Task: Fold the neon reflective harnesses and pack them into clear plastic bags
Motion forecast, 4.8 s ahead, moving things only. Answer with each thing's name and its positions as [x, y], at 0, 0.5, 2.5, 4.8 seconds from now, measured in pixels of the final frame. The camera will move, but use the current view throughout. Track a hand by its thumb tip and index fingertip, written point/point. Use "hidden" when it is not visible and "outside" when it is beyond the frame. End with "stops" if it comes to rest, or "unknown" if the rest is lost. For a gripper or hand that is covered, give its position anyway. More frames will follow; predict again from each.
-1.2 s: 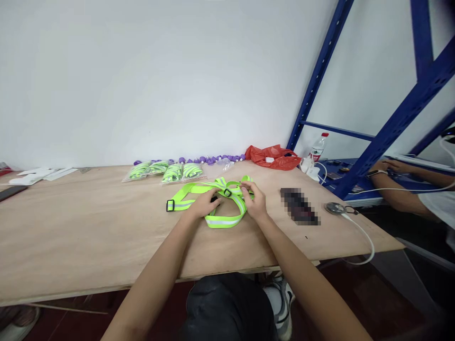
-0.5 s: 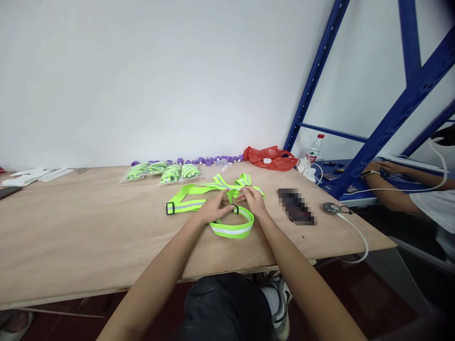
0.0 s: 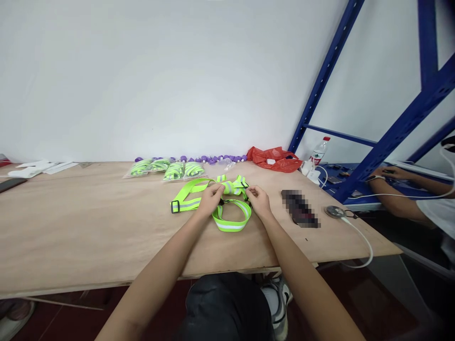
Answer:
neon green reflective harness: [224, 197] [222, 202] [224, 203] [216, 207]
left hand: [226, 185]/[228, 193] [227, 187]/[225, 199] [224, 185]/[219, 180] [207, 135]/[195, 149]
right hand: [245, 189]/[246, 191] [242, 196]/[245, 188] [263, 180]/[255, 185] [247, 206]/[243, 202]

